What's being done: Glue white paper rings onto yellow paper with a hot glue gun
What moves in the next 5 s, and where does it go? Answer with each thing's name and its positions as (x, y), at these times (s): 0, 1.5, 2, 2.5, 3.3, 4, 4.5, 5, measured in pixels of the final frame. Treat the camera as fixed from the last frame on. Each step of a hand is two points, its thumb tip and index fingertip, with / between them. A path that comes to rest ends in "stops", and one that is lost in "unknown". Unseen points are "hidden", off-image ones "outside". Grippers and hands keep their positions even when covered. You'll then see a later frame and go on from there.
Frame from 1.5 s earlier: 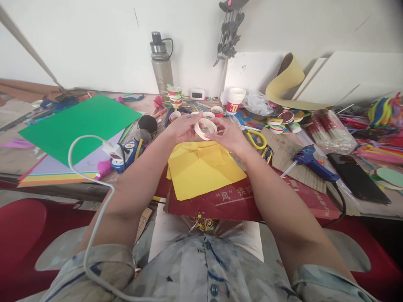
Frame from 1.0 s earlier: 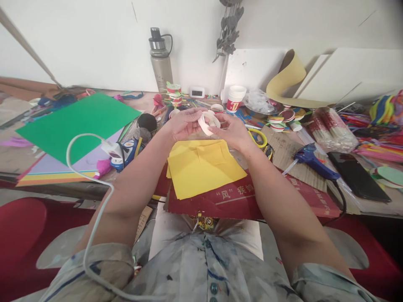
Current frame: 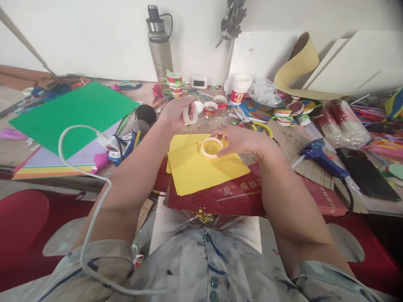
wide white paper ring: (212, 148) (209, 150) (209, 150) (210, 148) (223, 125) (221, 122) (220, 120) (201, 99)
small yellow paper square: (211, 149) (211, 149) (211, 149) (212, 147) (219, 124) (221, 119) (220, 117) (201, 99)
left hand: (196, 97)/(192, 100) (196, 112)/(191, 112) (199, 145)/(203, 144) (201, 144)/(203, 142) (219, 100)/(218, 113) (222, 119)/(217, 115) (220, 112)/(217, 113) (199, 97)/(196, 97)
right hand: (217, 156)/(210, 142) (220, 145)/(213, 142) (220, 144)/(214, 142) (213, 135)/(212, 135) (225, 123)/(219, 113) (219, 118)/(223, 112) (219, 109)/(223, 111) (217, 130)/(217, 121)

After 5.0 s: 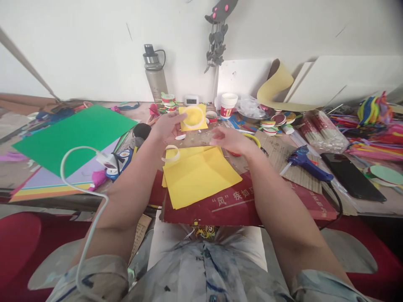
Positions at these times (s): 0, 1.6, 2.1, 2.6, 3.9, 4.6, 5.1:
wide white paper ring: (193, 117) (202, 145) (205, 147) (205, 147) stops
small yellow paper square: (193, 117) (201, 145) (205, 147) (205, 148) stops
large yellow paper sheets: (200, 176) (199, 154) (204, 157) stops
left hand: (191, 115)/(189, 116) (205, 140)/(198, 134) (202, 140)/(197, 142) unknown
right hand: (210, 143)/(209, 135) (208, 154)/(208, 151) (213, 144)/(212, 144) (209, 153)/(205, 140) (214, 147)/(210, 137) (216, 159)/(208, 138) (216, 159)/(208, 138)

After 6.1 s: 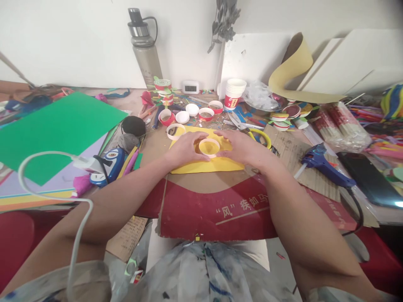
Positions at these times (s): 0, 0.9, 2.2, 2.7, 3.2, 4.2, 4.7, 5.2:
blue hot glue gun: (322, 162) (322, 162) (314, 159) (356, 139) (265, 91) hidden hidden hidden
right hand: (217, 153)/(210, 134) (221, 144)/(217, 129) (319, 166)/(311, 159) (352, 151)/(349, 139) (253, 108)/(251, 114) unknown

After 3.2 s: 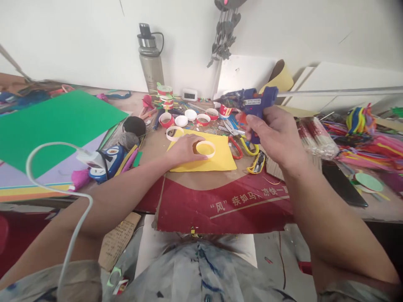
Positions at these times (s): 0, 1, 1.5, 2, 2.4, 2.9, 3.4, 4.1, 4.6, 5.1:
blue hot glue gun: (253, 102) hidden hidden hidden (238, 118) (232, 132) (227, 140) (226, 140) stops

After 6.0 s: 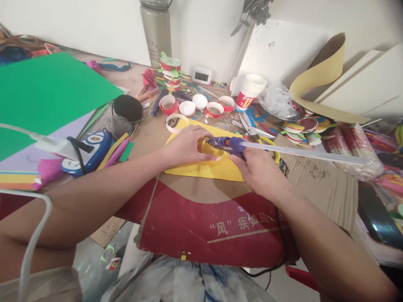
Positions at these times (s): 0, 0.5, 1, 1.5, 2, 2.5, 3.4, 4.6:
blue hot glue gun: (231, 146) (240, 147) (231, 146) (232, 144) (236, 146) (233, 145) (231, 145) (238, 144)
right hand: (230, 153)/(227, 146) (239, 156)/(236, 146) (229, 154)/(227, 148) (230, 153)/(229, 148) (236, 156)/(234, 149) (232, 154)/(231, 147) (230, 155)/(229, 147) (239, 154)/(237, 154)

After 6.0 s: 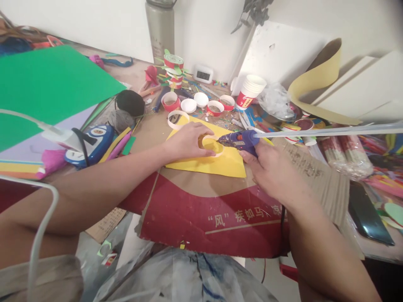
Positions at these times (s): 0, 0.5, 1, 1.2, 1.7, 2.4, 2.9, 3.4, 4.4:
blue hot glue gun: (243, 141) (236, 141) (235, 142) (238, 142) (242, 141) (239, 141) stops

